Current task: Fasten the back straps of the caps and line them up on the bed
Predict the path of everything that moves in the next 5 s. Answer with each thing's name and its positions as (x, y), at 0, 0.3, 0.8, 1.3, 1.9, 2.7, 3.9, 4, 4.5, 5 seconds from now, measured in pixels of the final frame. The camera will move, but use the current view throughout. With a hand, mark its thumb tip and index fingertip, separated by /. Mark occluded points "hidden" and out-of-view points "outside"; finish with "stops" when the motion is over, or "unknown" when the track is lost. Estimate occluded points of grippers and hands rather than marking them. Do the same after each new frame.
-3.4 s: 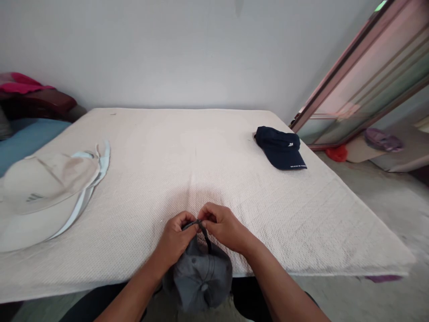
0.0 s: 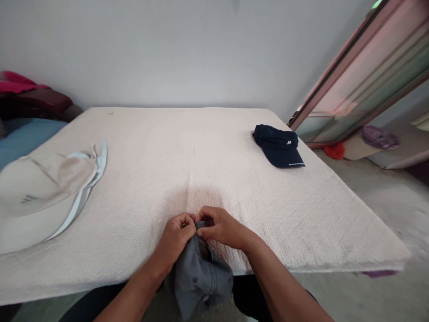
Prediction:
left hand: (196, 228)/(192, 233) (197, 229)/(194, 233) (195, 225)/(192, 229) (198, 227)/(195, 229) (197, 230)/(193, 232) (199, 231)/(196, 234) (195, 229)/(191, 233) (195, 228)/(189, 233) (185, 225)/(189, 223) (194, 227)/(190, 231)

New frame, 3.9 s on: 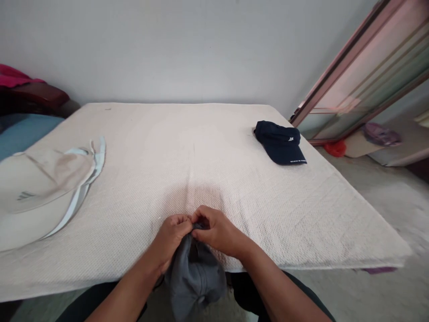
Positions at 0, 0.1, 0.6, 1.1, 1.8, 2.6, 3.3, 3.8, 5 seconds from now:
left hand: (195, 226)/(191, 231) (195, 226)/(189, 231) (185, 223)/(189, 221) (194, 225)/(190, 229) (195, 220)/(193, 226) (185, 218)/(181, 223) (187, 220)/(187, 224) (191, 227)/(194, 224) (194, 225)/(192, 227)
right hand: (197, 233)/(195, 226) (197, 231)/(195, 225) (197, 225)/(197, 219) (199, 229)/(195, 223) (196, 232)/(196, 225) (199, 237)/(201, 229) (206, 224)/(207, 221) (202, 226)/(203, 223) (202, 227)/(202, 230)

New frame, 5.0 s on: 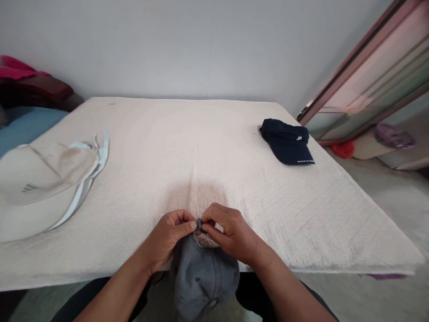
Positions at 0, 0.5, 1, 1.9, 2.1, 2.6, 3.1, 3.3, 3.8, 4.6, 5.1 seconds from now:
gray baseball cap with white lettering: (206, 277) (206, 278) (207, 280) (207, 280) (209, 276) (214, 273) (188, 244) (210, 246) (172, 217) (218, 172) (246, 139)
left hand: (199, 223)/(196, 226) (200, 224)/(196, 227) (200, 224)/(196, 228) (197, 225)/(195, 229) (190, 226)/(193, 226) (200, 238)/(208, 233) (163, 195)/(174, 194) (178, 228)/(195, 217) (135, 194)/(133, 182) (170, 195)/(168, 192) (171, 194)/(167, 193)
right hand: (206, 226)/(206, 229) (209, 227)/(207, 228) (210, 225)/(213, 224) (215, 228)/(218, 229) (221, 224)/(222, 222) (219, 202)/(223, 207) (222, 204)/(218, 201) (231, 189)/(228, 187) (225, 211)/(211, 210) (262, 172)/(256, 171) (268, 147)/(274, 152)

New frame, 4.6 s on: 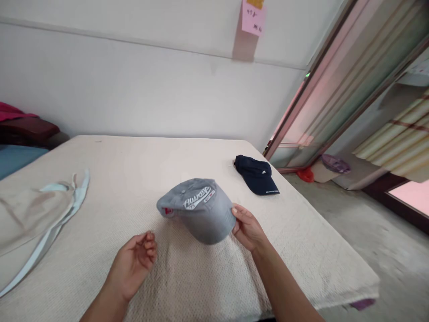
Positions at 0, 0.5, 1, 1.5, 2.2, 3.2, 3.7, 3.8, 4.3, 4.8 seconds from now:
gray baseball cap with white lettering: (198, 208) (223, 174) stops
beige baseball cap: (25, 225) (25, 225) (25, 225) (25, 225) (13, 229) (180, 206) (159, 272) (162, 275) (168, 298) (172, 306)
left hand: (150, 237)/(147, 234) (150, 237)/(146, 235) (113, 241)/(104, 241) outside outside (164, 270)/(170, 272) unknown
right hand: (232, 208)/(229, 206) (240, 181)/(246, 186) (226, 210)/(227, 206) (219, 212)/(220, 210) (221, 211)/(221, 209) (214, 200)/(197, 202) (189, 240)/(184, 229) (188, 246)/(184, 234) (187, 238)/(177, 241) (202, 213)/(193, 220)

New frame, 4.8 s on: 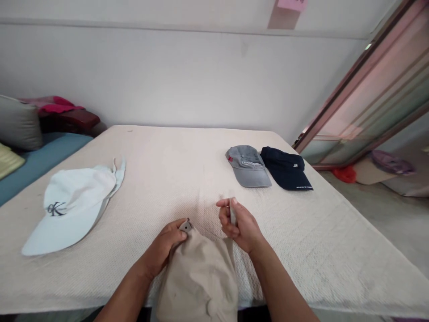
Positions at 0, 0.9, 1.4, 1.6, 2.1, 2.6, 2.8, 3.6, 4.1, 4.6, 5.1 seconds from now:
beige baseball cap: (199, 276) (199, 282) (198, 287) (198, 288) (197, 288) (197, 290) (197, 291) (195, 295) stops
left hand: (188, 237)/(193, 233) (198, 229)/(202, 232) (200, 233)/(204, 240) (199, 233)/(204, 236) (198, 234)/(204, 235) (194, 234)/(198, 231) (196, 235)/(200, 232) (199, 242)/(203, 245) (202, 245)/(204, 253) (204, 243)/(204, 252) (203, 241)/(206, 249)
right hand: (231, 199)/(222, 205) (215, 216)/(219, 229) (208, 228)/(214, 236) (209, 227)/(216, 235) (207, 229)/(213, 239) (208, 229)/(212, 241) (208, 232)/(212, 243) (207, 242)/(217, 249) (208, 242)/(214, 247) (207, 242)/(212, 244) (206, 239)/(209, 242)

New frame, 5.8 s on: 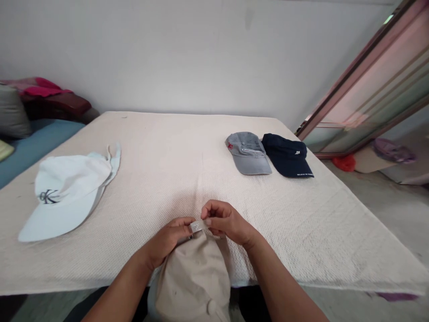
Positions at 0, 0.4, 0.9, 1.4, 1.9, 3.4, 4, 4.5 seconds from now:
left hand: (199, 227)/(206, 228) (201, 227)/(206, 230) (202, 231)/(207, 228) (200, 226)/(204, 232) (204, 226)/(212, 228) (198, 229)/(199, 237) (199, 231)/(204, 236) (200, 230)/(206, 232)
right hand: (206, 223)/(205, 218) (205, 223)/(207, 218) (205, 222)/(208, 218) (205, 225)/(207, 221) (202, 225)/(203, 221) (205, 230)/(204, 224) (205, 232)/(203, 226) (204, 235)/(201, 225)

